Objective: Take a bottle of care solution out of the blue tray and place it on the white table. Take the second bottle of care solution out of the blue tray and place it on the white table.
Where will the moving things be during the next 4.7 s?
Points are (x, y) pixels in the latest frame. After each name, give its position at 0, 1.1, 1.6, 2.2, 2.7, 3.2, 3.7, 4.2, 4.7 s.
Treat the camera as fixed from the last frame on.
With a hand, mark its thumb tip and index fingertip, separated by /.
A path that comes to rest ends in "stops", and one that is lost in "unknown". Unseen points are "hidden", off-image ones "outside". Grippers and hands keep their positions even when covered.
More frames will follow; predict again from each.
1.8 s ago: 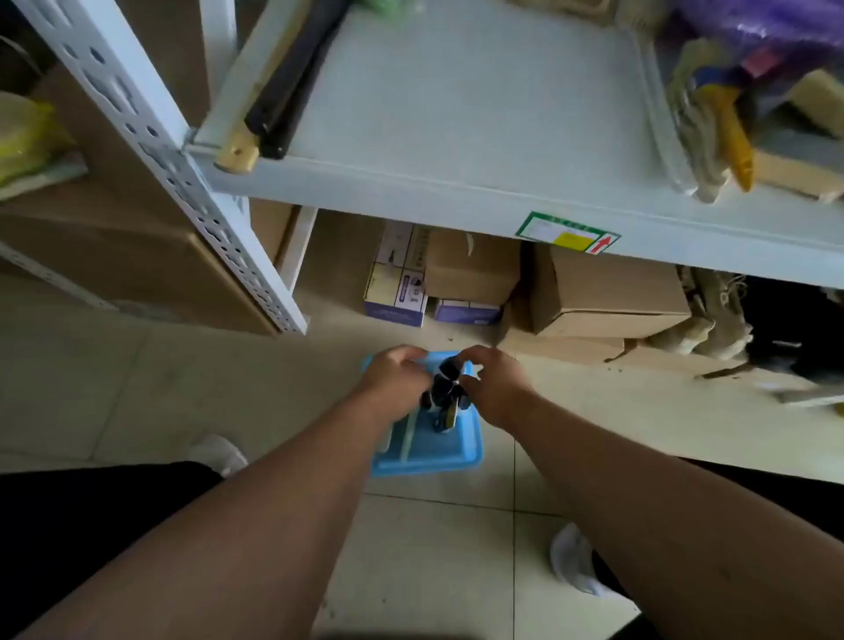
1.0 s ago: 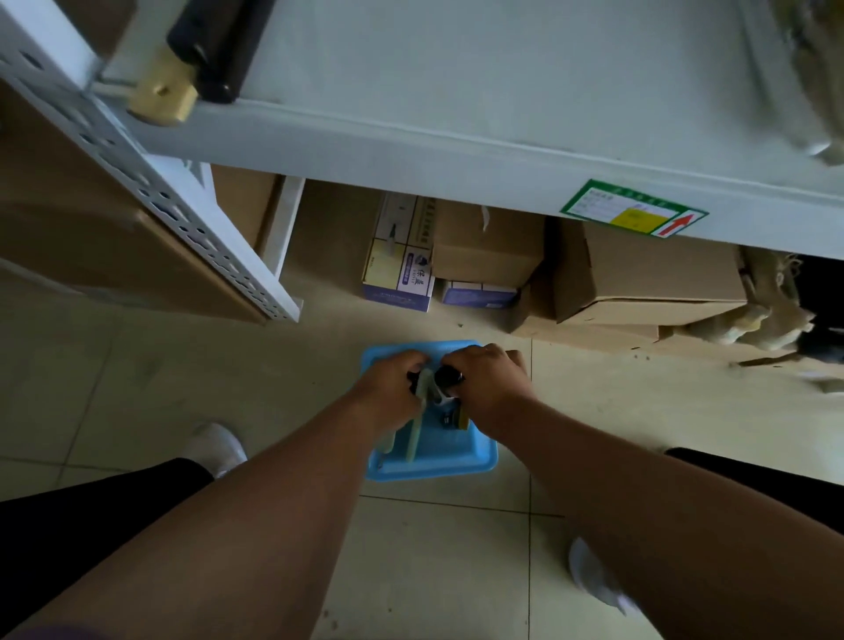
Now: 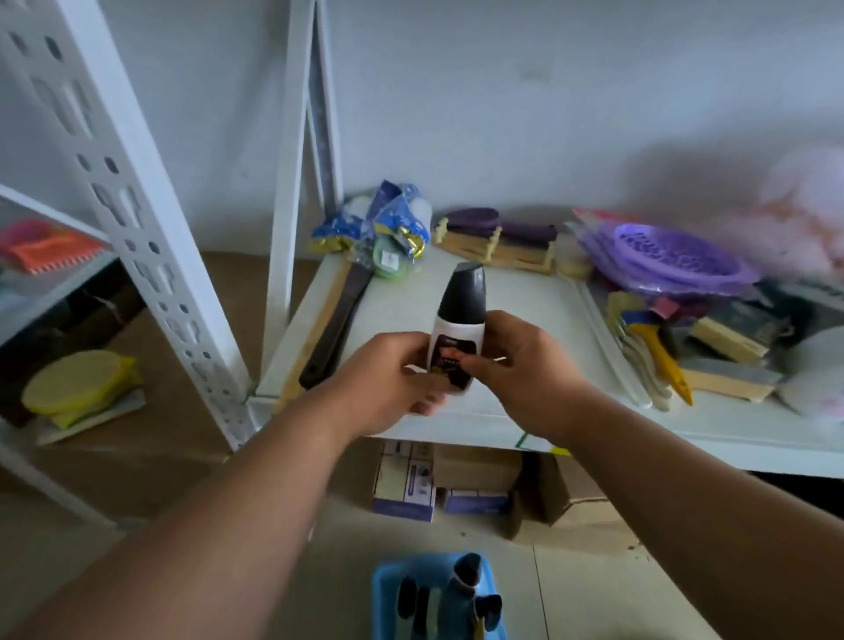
white care solution bottle with black cap: (458, 327) (431, 265) stops
white care solution bottle with black cap: (463, 578) (463, 578) (463, 578) (463, 578) (463, 578) (454, 561) (435, 546) (463, 373) (493, 314)
left hand: (457, 381)/(461, 361) (414, 306)/(423, 295) (413, 330)/(389, 298) (443, 569)/(440, 516) (441, 578)/(449, 579) (420, 576)/(429, 574) (414, 596)/(418, 553) (459, 432)/(468, 409) (479, 342)/(486, 335)
right hand: (460, 362)/(459, 336) (438, 311)/(434, 288) (451, 336)/(464, 300) (509, 544)/(494, 536) (485, 585)/(475, 560) (460, 563)/(453, 539) (456, 549)/(434, 514) (495, 416)/(492, 383) (485, 337)/(484, 328)

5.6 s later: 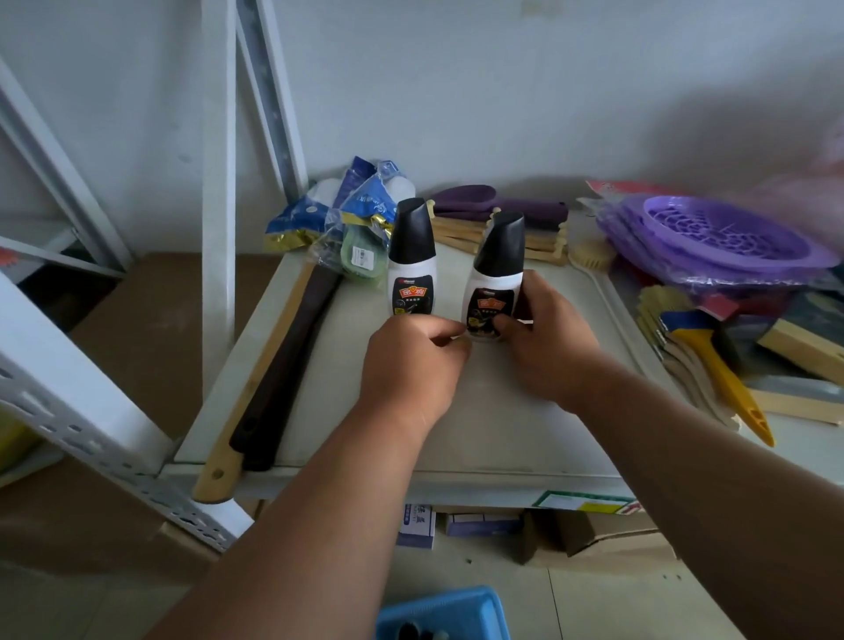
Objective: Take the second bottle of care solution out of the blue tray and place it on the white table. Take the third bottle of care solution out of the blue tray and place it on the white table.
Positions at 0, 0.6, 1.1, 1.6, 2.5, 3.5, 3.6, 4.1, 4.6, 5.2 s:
white care solution bottle with black cap: (494, 277) (491, 264) (497, 258) stops
white care solution bottle with black cap: outside outside outside outside outside (515, 415) (531, 374) (570, 286) (552, 269) (551, 267)
left hand: (462, 336)/(464, 323) (462, 336)/(463, 314) (466, 350)/(475, 348) (423, 589)/(417, 623) outside (525, 529)/(515, 466) (527, 475)/(524, 421) (505, 341)/(504, 319) (511, 362)/(515, 362) (512, 361)/(512, 366)
right hand: (499, 319)/(495, 293) (499, 308)/(491, 276) (514, 331)/(523, 277) outside outside (582, 546)/(579, 431) (561, 494)/(563, 423) (570, 327)/(572, 302) (556, 309)/(554, 281) (559, 309)/(553, 288)

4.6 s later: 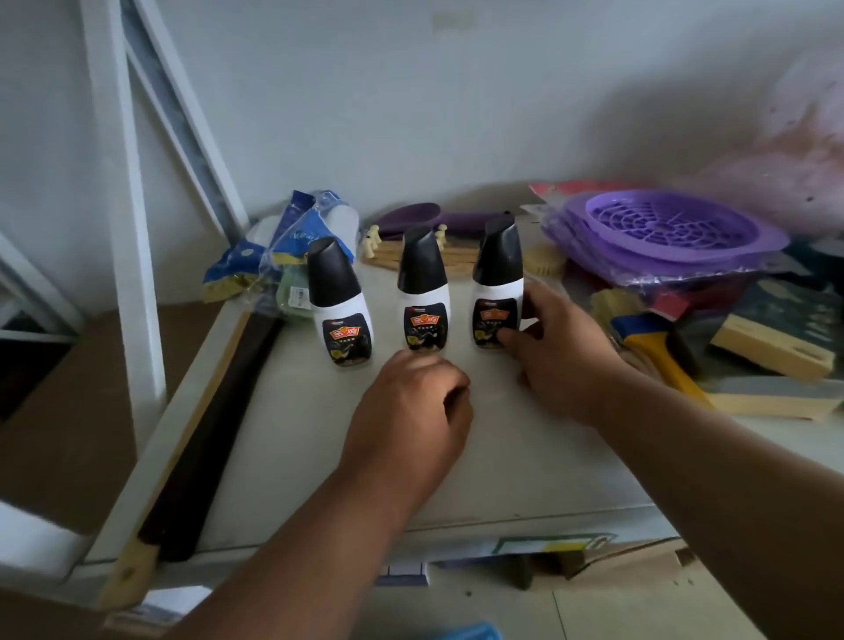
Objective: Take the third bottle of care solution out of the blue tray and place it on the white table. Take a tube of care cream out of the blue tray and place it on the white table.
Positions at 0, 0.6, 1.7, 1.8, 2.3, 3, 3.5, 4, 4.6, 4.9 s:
black and gold care cream tube: outside outside outside outside outside outside outside (438, 636) (530, 341) (586, 323)
left hand: (458, 393)/(463, 393) (458, 392)/(459, 397) (452, 401)/(454, 405) (449, 422)/(450, 422) outside outside outside outside (485, 407)/(480, 395) (499, 426)/(492, 412)
right hand: (502, 328)/(496, 300) (506, 328)/(497, 307) (503, 340)/(511, 286) (506, 359)/(524, 309) outside outside outside (487, 602)/(474, 534) (542, 333)/(545, 310) (603, 318)/(610, 304)

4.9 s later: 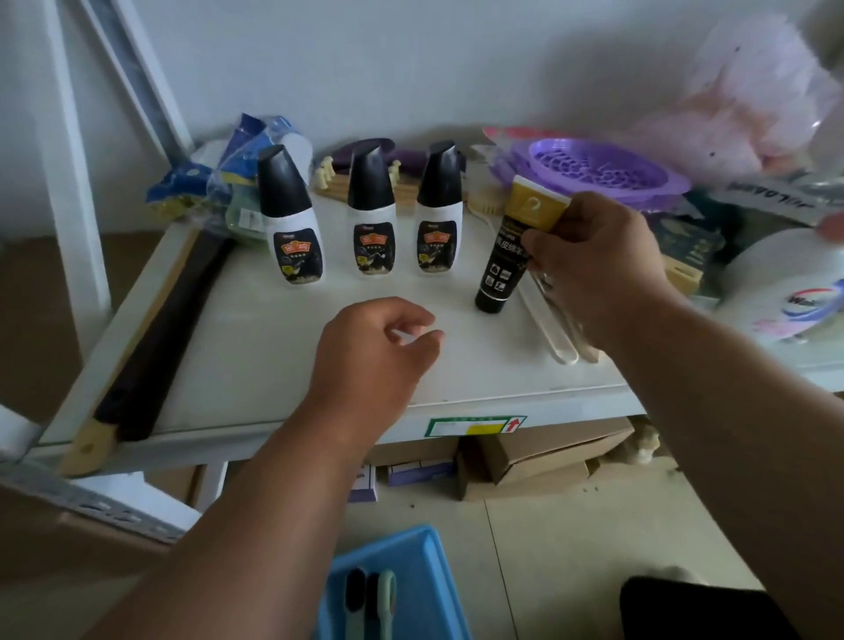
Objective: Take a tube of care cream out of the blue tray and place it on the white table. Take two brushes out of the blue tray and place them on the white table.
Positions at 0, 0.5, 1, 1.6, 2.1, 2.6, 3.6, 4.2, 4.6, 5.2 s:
pale green brush with orange loop: (355, 604) (355, 604) (355, 604) (355, 604) (355, 604) (359, 614) (349, 562) (284, 513) (307, 330) (362, 330)
pale green brush with black bristles: (384, 606) (384, 606) (384, 606) (384, 606) (384, 606) (393, 615) (383, 544) (361, 462) (411, 325) (439, 326)
left hand: (436, 330)/(430, 320) (445, 341)/(439, 336) (442, 338)/(439, 340) (341, 481)/(345, 476) (352, 638)/(353, 638) outside (355, 629)/(376, 571) outside/(317, 541) (298, 380)/(330, 331) (352, 356)/(370, 330)
right hand: (528, 238)/(534, 225) (536, 243)/(547, 224) (538, 249)/(543, 223) (495, 405)/(475, 389) (413, 639)/(405, 635) outside (383, 593)/(366, 590) (350, 611)/(334, 620) (410, 359)/(403, 348) (425, 348)/(419, 341)

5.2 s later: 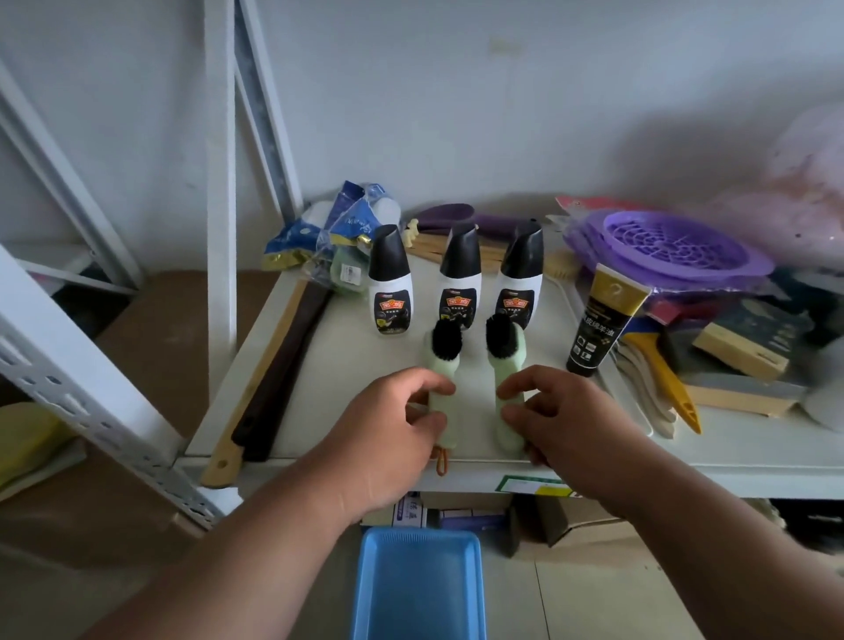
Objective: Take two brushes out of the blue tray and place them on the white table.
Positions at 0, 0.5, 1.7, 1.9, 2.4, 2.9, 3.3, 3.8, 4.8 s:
pale green brush with orange loop: (443, 383) (431, 387) (433, 382) (433, 382) (437, 383) (438, 385) (430, 387) (422, 385) (422, 385)
pale green brush with black bristles: (508, 381) (501, 389) (488, 388) (495, 392) (490, 391) (489, 386) (487, 387) (493, 387) (496, 387)
left hand: (437, 408)/(456, 387) (444, 455)/(446, 356) (432, 445)/(463, 409) (442, 457)/(474, 410) (444, 456)/(470, 421) (434, 456)/(466, 420) (423, 456)/(458, 423) (413, 455)/(448, 422) (413, 456)/(451, 420)
right hand: (504, 408)/(500, 402) (501, 422)/(494, 392) (485, 467)/(459, 413) (486, 471)/(470, 414) (496, 473)/(470, 398) (506, 451)/(470, 411) (497, 436)/(465, 420) (506, 443)/(473, 424) (508, 445)/(475, 422)

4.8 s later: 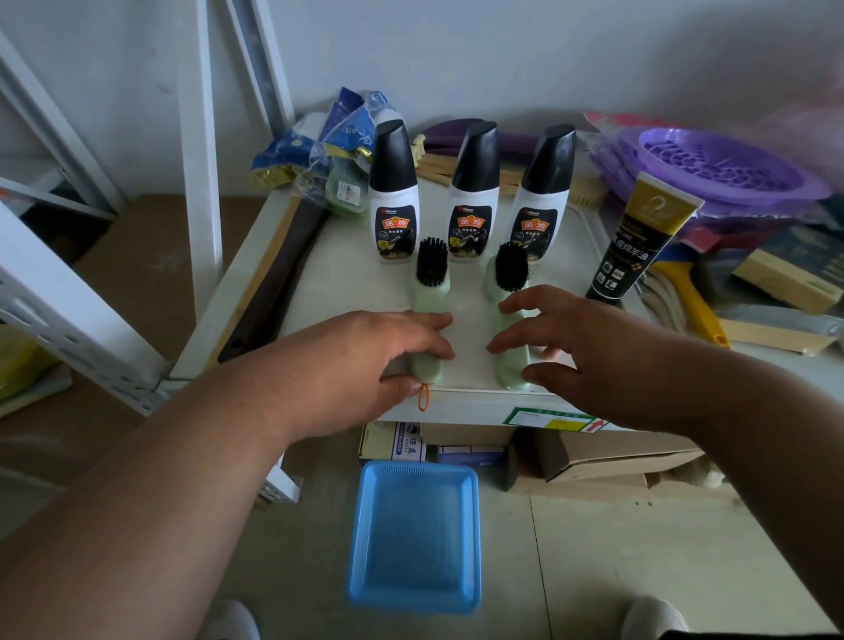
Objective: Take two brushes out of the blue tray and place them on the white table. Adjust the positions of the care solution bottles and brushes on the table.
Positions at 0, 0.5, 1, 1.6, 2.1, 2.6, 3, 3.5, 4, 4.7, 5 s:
black and gold care cream tube: (640, 239) (640, 239) (640, 239) (629, 250) (625, 243) (628, 244) (629, 244) (630, 242) (633, 239) (610, 261) (610, 261)
pale green brush with orange loop: (429, 309) (430, 308) (444, 251) stops
left hand: (418, 385)/(459, 348) (419, 386)/(467, 340) (435, 339)/(460, 248) (527, 337)/(539, 265) (531, 354)/(546, 294) (524, 360)/(541, 295) (522, 361)/(540, 296) (520, 359)/(538, 292) (500, 341)/(520, 279) (412, 166)/(405, 58) (403, 185)/(412, 86)
right hand: (521, 375)/(486, 350) (521, 374)/(484, 348) (553, 311)/(524, 292) (631, 250)/(656, 223) (625, 251)/(635, 237) (625, 255)/(637, 240) (625, 255)/(636, 238) (623, 253)/(635, 238) (623, 241)/(644, 228) (497, 141)/(482, 81) (463, 182)/(436, 136)

